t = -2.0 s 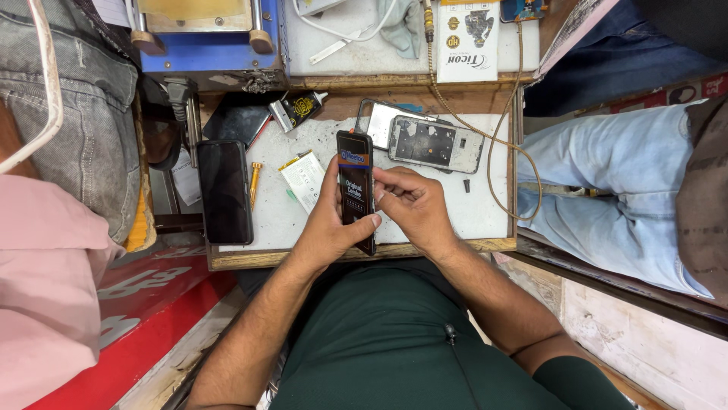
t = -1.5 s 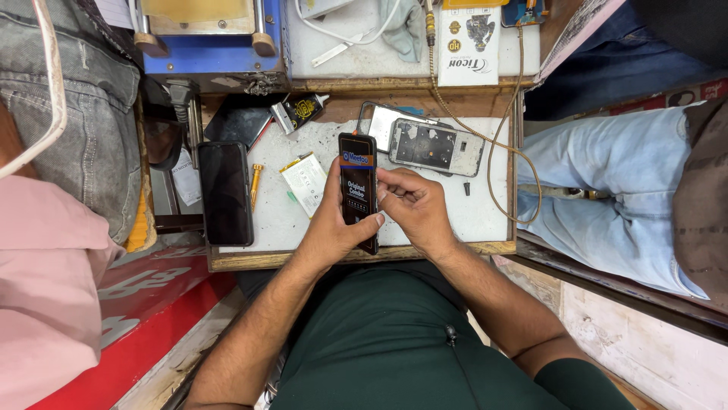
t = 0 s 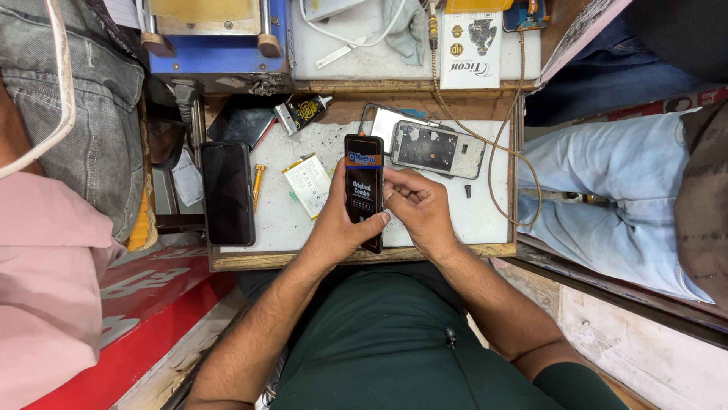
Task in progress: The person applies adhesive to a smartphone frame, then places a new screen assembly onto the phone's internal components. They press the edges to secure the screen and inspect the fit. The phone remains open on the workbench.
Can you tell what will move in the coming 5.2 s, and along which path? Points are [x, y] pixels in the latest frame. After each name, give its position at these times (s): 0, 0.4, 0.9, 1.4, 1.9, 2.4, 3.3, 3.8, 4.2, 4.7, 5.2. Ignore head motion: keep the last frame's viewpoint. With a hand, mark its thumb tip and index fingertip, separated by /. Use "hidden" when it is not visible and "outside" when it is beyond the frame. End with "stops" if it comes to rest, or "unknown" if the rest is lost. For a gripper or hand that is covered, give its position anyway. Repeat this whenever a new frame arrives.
opened smartphone with new screen: [364, 194] [365, 193] [368, 193] [369, 193] [369, 193] [371, 194] [391, 170] [417, 182] [398, 186] [383, 180] [372, 164]
white battery with yellow edge: [308, 184] [308, 184] [308, 184] [308, 184] [308, 184] [308, 184] [308, 184] [282, 190] stops
left hand: [387, 219]/[358, 154] [387, 218]/[361, 155] [390, 220]/[363, 156] [392, 220]/[364, 155] [392, 220]/[366, 158] [393, 220]/[358, 154] [365, 218]/[363, 191] [318, 214]/[316, 197] [378, 224]/[378, 205] [363, 212]/[364, 194] [358, 199]/[357, 182]
right hand: [387, 194]/[381, 171] [388, 194]/[383, 171] [391, 194]/[386, 171] [393, 194]/[388, 171] [393, 194]/[388, 173] [397, 192]/[389, 171] [404, 177]/[410, 149] [425, 191]/[434, 163] [416, 188]/[418, 162] [420, 151]/[410, 139] [425, 154]/[421, 124]

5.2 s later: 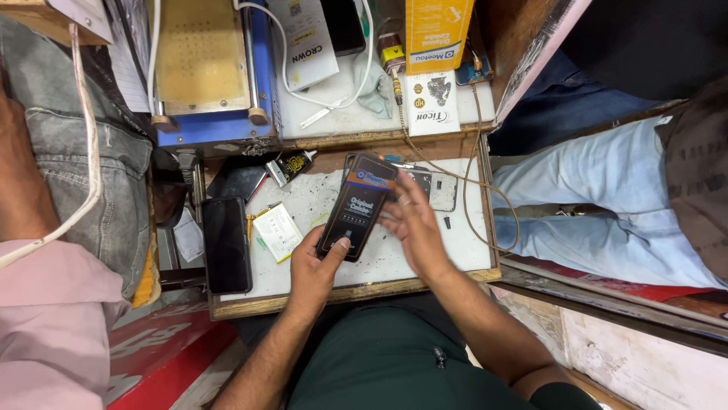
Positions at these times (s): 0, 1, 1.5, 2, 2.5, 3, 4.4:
opened smartphone with new screen: [357, 208] [403, 233] [403, 237] [401, 234] [406, 226] [380, 259] [416, 233]
black hollow phone frame: hidden hidden hidden hidden [343, 220] [381, 262] [335, 232]
right hand: [402, 195]/[398, 169] [401, 234]/[376, 212] [403, 235]/[377, 211] [400, 236]/[376, 212] [428, 200]/[380, 201] [402, 224]/[353, 229] [434, 197]/[384, 203]

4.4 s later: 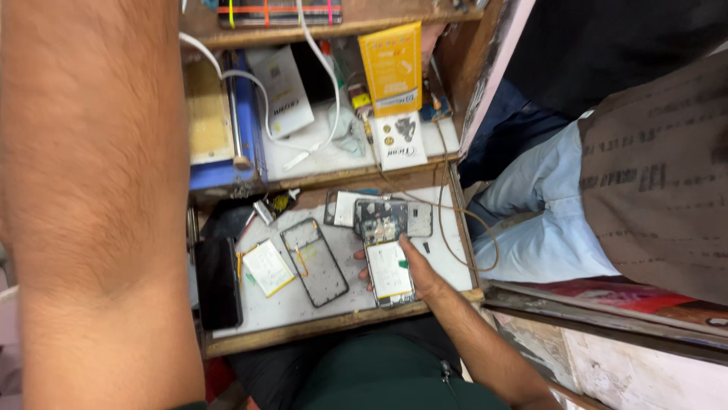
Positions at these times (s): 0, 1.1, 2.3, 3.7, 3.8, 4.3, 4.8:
opened smartphone with new screen: [388, 257] [388, 270] [365, 257] [367, 305] stops
black hollow phone frame: [314, 262] [314, 262] [313, 269] [362, 315] [364, 317] [371, 325] [371, 324]
right hand: [400, 223]/[357, 232] [409, 241]/[367, 246] [389, 233]/[340, 226] [362, 301]/[356, 282] [360, 302]/[356, 285] [362, 302]/[355, 300] [359, 304]/[354, 300]

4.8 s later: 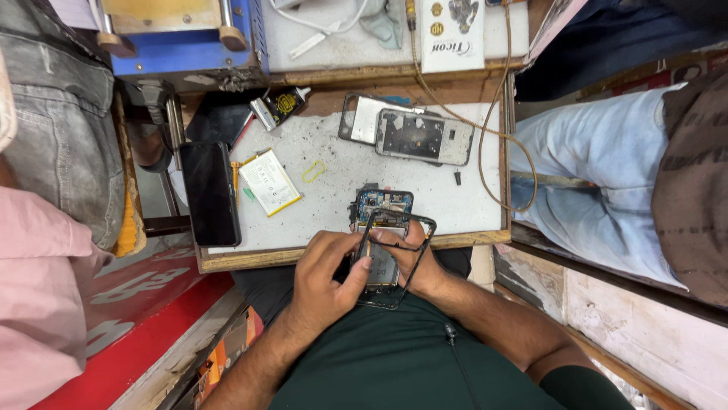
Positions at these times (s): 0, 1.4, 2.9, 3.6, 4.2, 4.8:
opened smartphone with new screen: [381, 239] [388, 245] [397, 240] [381, 246] [379, 243] [375, 238]
black hollow phone frame: [390, 259] [388, 258] [398, 250] [382, 257] [386, 251] [384, 244]
black motherboard cover: [362, 198] [362, 198] [365, 214] [359, 216] [370, 222] [368, 210]
left hand: [366, 259]/[358, 235] [367, 257]/[354, 227] [359, 233]/[361, 198] [360, 204]/[368, 184] [385, 196]/[389, 180] [345, 226]/[345, 188]
right hand: [377, 232]/[370, 226] [378, 242]/[378, 228] [395, 222]/[385, 208] [374, 233]/[366, 208] [372, 218]/[365, 214] [372, 200]/[358, 199]

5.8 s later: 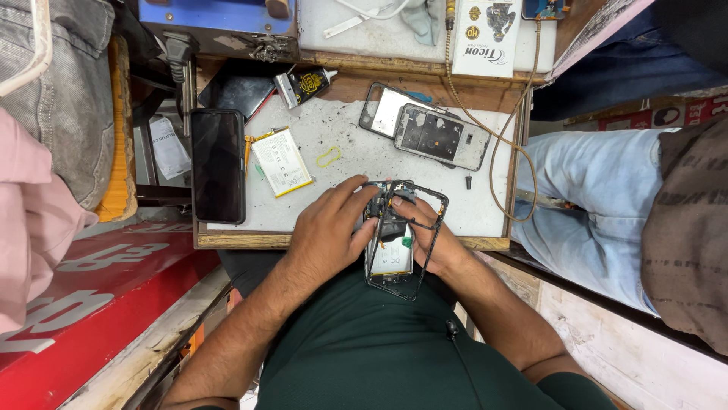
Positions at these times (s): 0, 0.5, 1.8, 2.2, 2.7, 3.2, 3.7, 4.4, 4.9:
opened smartphone with new screen: [390, 233] [389, 234] [378, 205] [368, 222] [363, 195] [370, 251] [374, 248] [359, 213] [368, 166]
black hollow phone frame: [404, 241] [402, 242] [378, 207] [368, 223] [363, 196] [370, 252] [374, 249] [359, 214] hidden
black motherboard cover: [389, 206] [387, 204] [391, 172] [393, 192] [402, 208] [371, 287] [373, 284] [364, 250] hidden
left hand: [373, 225]/[371, 186] [366, 209]/[365, 179] [363, 187]/[368, 178] [369, 188]/[371, 191] [311, 178]/[321, 171] [352, 206]/[360, 215] [358, 219]/[360, 225] [343, 208]/[353, 195] [379, 209]/[334, 141]
right hand: [397, 199]/[378, 201] [394, 199]/[378, 199] [422, 162]/[394, 160] [395, 193]/[386, 182] [390, 215]/[397, 206] [392, 201]/[373, 206] [398, 209]/[378, 209] [400, 205]/[394, 173] [374, 181]/[383, 176]

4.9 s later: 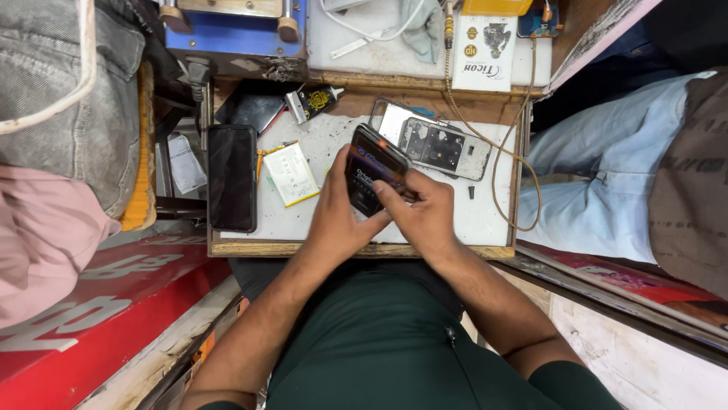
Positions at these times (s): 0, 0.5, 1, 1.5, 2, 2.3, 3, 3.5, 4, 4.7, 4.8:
opened smartphone with new screen: [374, 174] [375, 180] [376, 174] [375, 181] [362, 176] [360, 180] [359, 166] [363, 182] [351, 179] [353, 190] [354, 190]
left hand: [385, 216]/[342, 150] [390, 230]/[374, 152] [396, 195]/[346, 153] [377, 186]/[346, 181] [374, 186]/[331, 176] [376, 188]/[332, 174] [381, 191]/[326, 161] [348, 182]/[357, 178] [330, 184]/[349, 163] [336, 191]/[364, 180] [334, 189]/[363, 180]
right hand: [380, 188]/[388, 183] [373, 216]/[373, 117] [384, 191]/[376, 138] [398, 182]/[398, 154] [401, 180]/[410, 158] [396, 182]/[404, 166] [386, 176]/[392, 156] [388, 176]/[394, 157] [384, 187]/[392, 175] [370, 206]/[376, 181] [370, 213]/[374, 181]

